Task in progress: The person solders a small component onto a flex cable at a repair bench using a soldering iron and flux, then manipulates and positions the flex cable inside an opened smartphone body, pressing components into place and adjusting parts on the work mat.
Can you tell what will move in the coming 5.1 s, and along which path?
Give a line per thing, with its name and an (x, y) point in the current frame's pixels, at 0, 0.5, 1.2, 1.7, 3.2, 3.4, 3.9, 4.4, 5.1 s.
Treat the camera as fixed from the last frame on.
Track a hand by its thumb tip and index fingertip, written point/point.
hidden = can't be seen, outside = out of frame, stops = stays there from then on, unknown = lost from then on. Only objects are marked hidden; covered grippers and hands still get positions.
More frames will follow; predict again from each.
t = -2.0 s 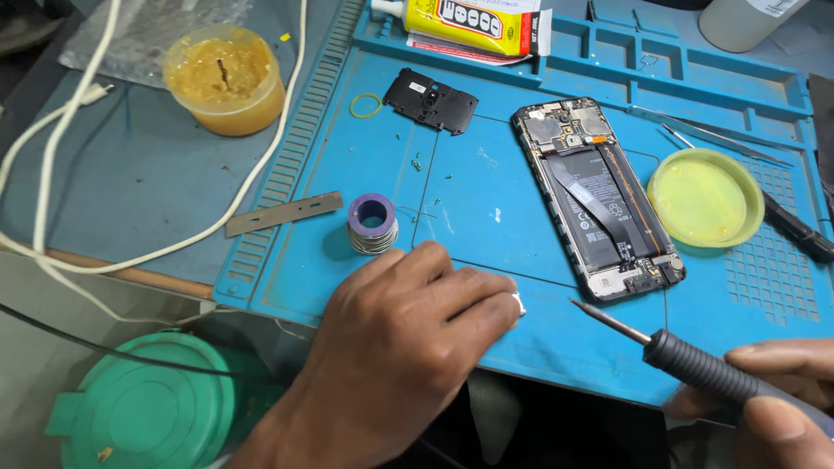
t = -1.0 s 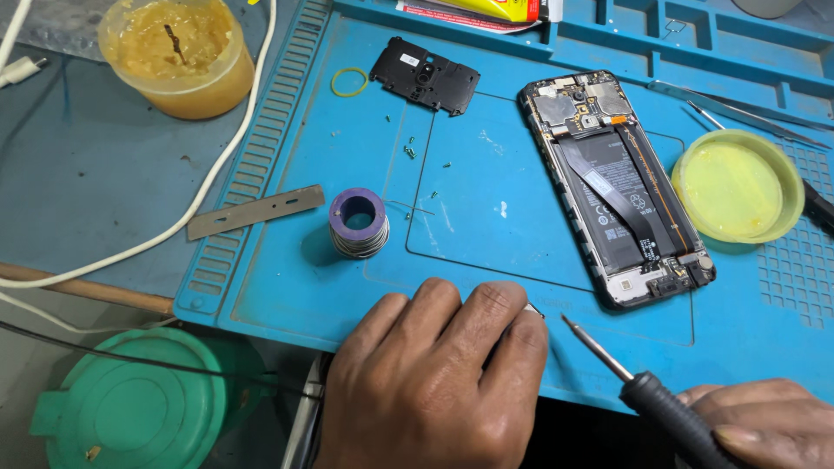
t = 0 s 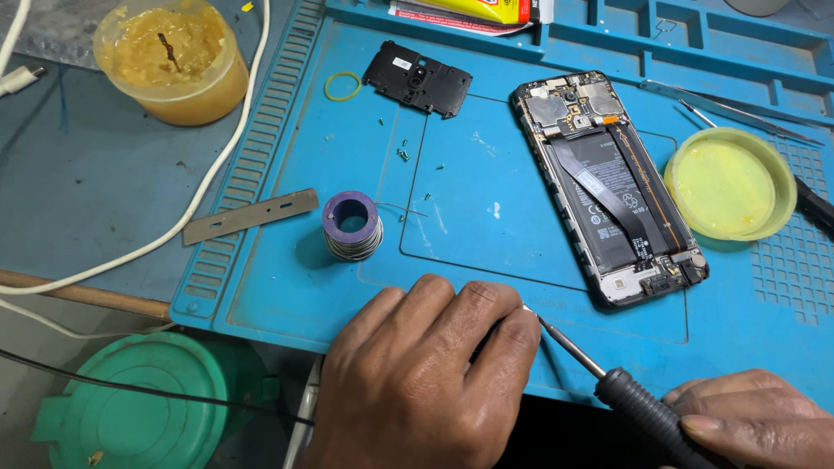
black soldering iron: (661, 423) outside outside outside outside outside outside outside outside
small silver component: (526, 310) (563, 379) (638, 428) (653, 446) outside outside outside outside outside
left hand: (511, 334)/(512, 326) (540, 421)/(541, 405) (605, 459)/(611, 450) outside/(637, 457) outside outside outside outside outside
right hand: (702, 457)/(703, 410) outside/(754, 465) outside outside outside outside outside outside outside

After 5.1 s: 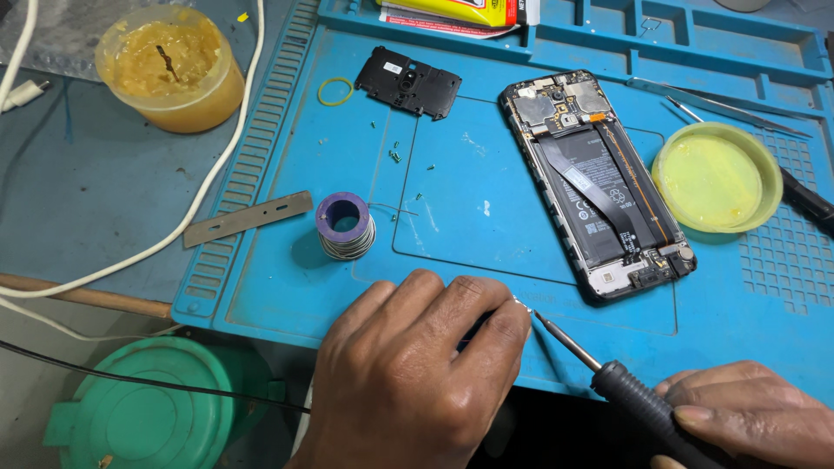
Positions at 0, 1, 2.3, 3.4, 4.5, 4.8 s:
black soldering iron: (658, 417) (661, 439) outside outside outside hidden
small silver component: (521, 305) (513, 310) (488, 329) hidden (453, 332) (453, 332)
left hand: (503, 332)/(507, 316) (503, 349)/(504, 325) (488, 380)/(483, 364) outside outside outside
right hand: (655, 440)/(687, 381) (646, 454)/(701, 412) (628, 455)/(663, 427) outside outside unknown

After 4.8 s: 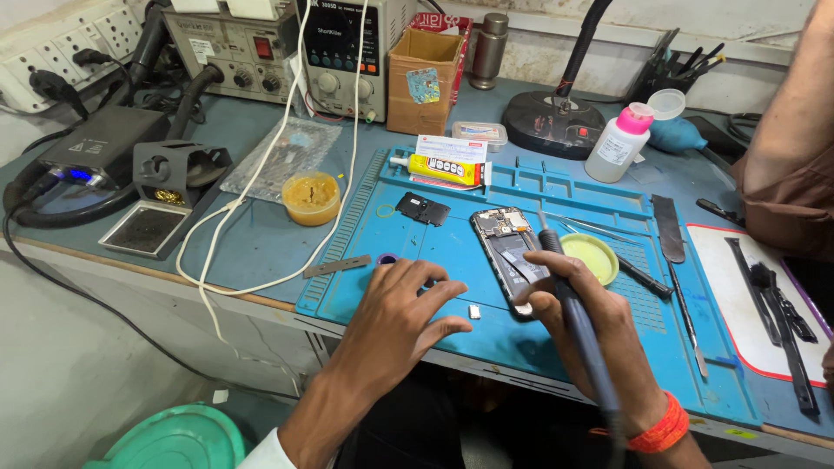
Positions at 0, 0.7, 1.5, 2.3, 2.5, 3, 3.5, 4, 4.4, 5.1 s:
black soldering iron: (576, 319) (381, 320) (164, 209) (173, 208) (165, 230) (191, 202) (199, 195) (175, 232) (193, 197) (213, 234)
left hand: (469, 330)/(461, 289) (378, 318)/(367, 286) (153, 260)/(36, 215) (160, 261)/(57, 218) (162, 262)/(55, 218) (166, 262)/(66, 221) (167, 259)/(70, 220) (170, 262)/(72, 222) (169, 259)/(70, 219) (153, 250)/(80, 228)
right hand: (527, 297)/(531, 257) (384, 308)/(393, 280) (154, 214)/(162, 218) (157, 217)/(173, 212) (148, 240)/(165, 227) (185, 188)/(197, 209) (181, 194)/(193, 202) (180, 244)/(169, 221) (179, 201)/(190, 209) (225, 232)/(239, 213)

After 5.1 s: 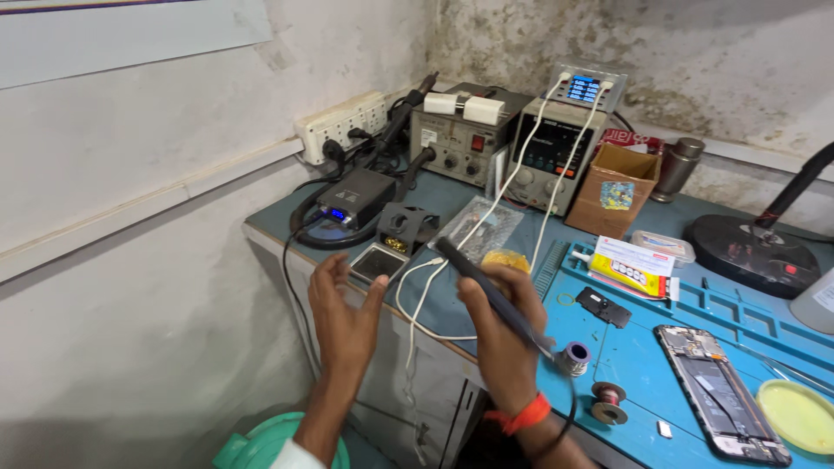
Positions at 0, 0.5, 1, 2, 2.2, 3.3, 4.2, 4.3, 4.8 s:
black soldering iron: (489, 293) (523, 340) (449, 277) (370, 208) (351, 215) (365, 221) stops
left hand: (389, 286)/(348, 256) (501, 316)/(502, 309) (372, 218)/(366, 210) (397, 213)/(395, 210) (398, 219)/(397, 218) (633, 452)/(640, 383) (531, 346)/(521, 334) (536, 336)/(526, 328) (524, 341)/(521, 329)
right hand: (466, 289)/(477, 274) (518, 347)/(528, 333) (490, 398)/(484, 388) (505, 440)/(500, 432) (512, 441)/(507, 434) (790, 463)/(785, 432) (785, 430)/(781, 403) (777, 428)/(773, 401) (712, 420)/(709, 396)

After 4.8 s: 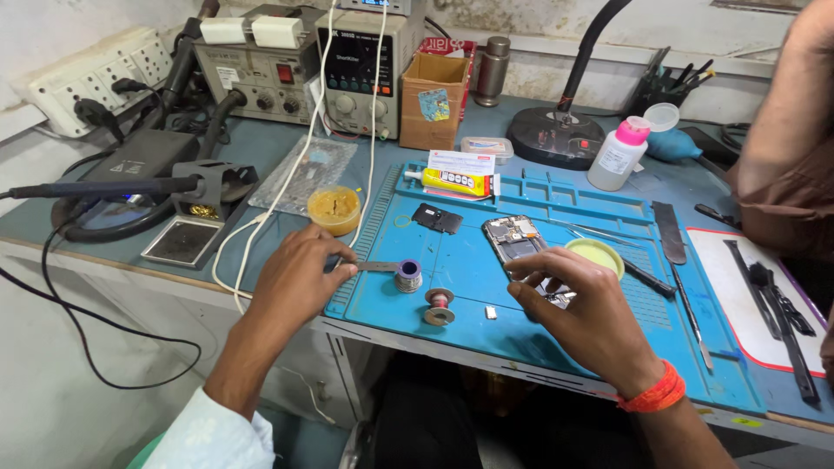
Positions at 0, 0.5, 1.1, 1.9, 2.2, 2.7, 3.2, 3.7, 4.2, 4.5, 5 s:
flat slotted metal blade: (370, 266) (354, 252) (505, 302) hidden hidden hidden (515, 316) (467, 313) (460, 317) (460, 316) (499, 289)
small copper wire spool: (439, 306) (439, 306) (439, 307) (440, 308) (439, 313) (437, 328) (440, 326) stops
left hand: (353, 272)/(349, 261) (342, 262)/(332, 255) (474, 308)/(471, 275) (447, 325)/(451, 287) (444, 327)/(449, 297) (451, 335)/(448, 321) (449, 338)/(450, 306) (445, 336)/(448, 305) (442, 334)/(441, 304) (443, 332)/(444, 302) (448, 323)/(443, 305)
right hand: (512, 292)/(508, 271) (517, 284)/(511, 260) (514, 291)/(511, 269) (497, 317)/(490, 298) (502, 315)/(496, 297) (514, 301)/(503, 288) (510, 312)/(514, 279) (472, 324)/(468, 305) (471, 330)/(467, 312) (469, 329)/(467, 310) (506, 300)/(500, 285)

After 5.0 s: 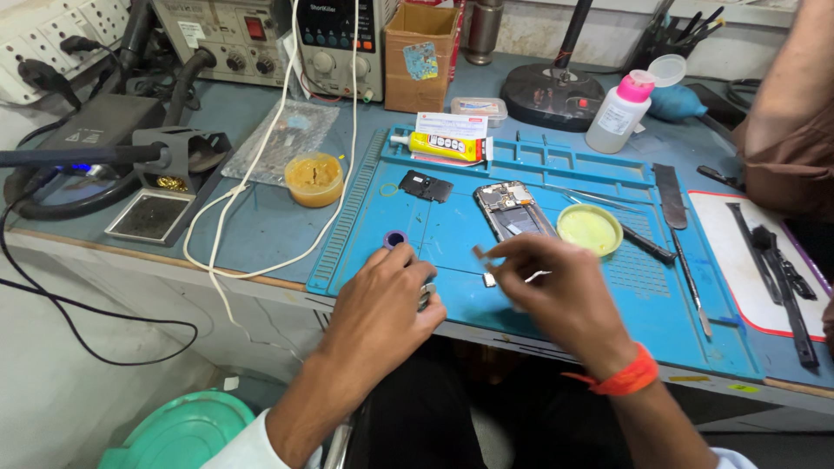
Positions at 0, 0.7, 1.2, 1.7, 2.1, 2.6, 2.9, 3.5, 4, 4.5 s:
flat slotted metal blade: (487, 262) (465, 288) (455, 295) (467, 293) (516, 242) (519, 237) (522, 238) (557, 224) (558, 227) (570, 280)
small copper wire spool: (425, 294) (426, 292) (427, 292) (419, 293) (309, 228) (360, 171) (379, 151) (368, 162) stops
left hand: (434, 298)/(429, 279) (442, 293)/(434, 291) (442, 294)/(432, 291) (438, 288)/(434, 282) (335, 200)/(334, 202) (386, 145)/(376, 141) (393, 139)/(385, 135) (456, 179)/(471, 167) (488, 282)/(490, 266) (488, 278)/(497, 268)
right hand: (495, 272)/(488, 257) (473, 294)/(472, 274) (463, 310)/(457, 295) (477, 300)/(471, 283) (519, 253)/(515, 242) (525, 253)/(523, 241) (528, 252)/(527, 241) (556, 244)/(547, 235) (556, 246)/(546, 237) (582, 290)/(580, 272)

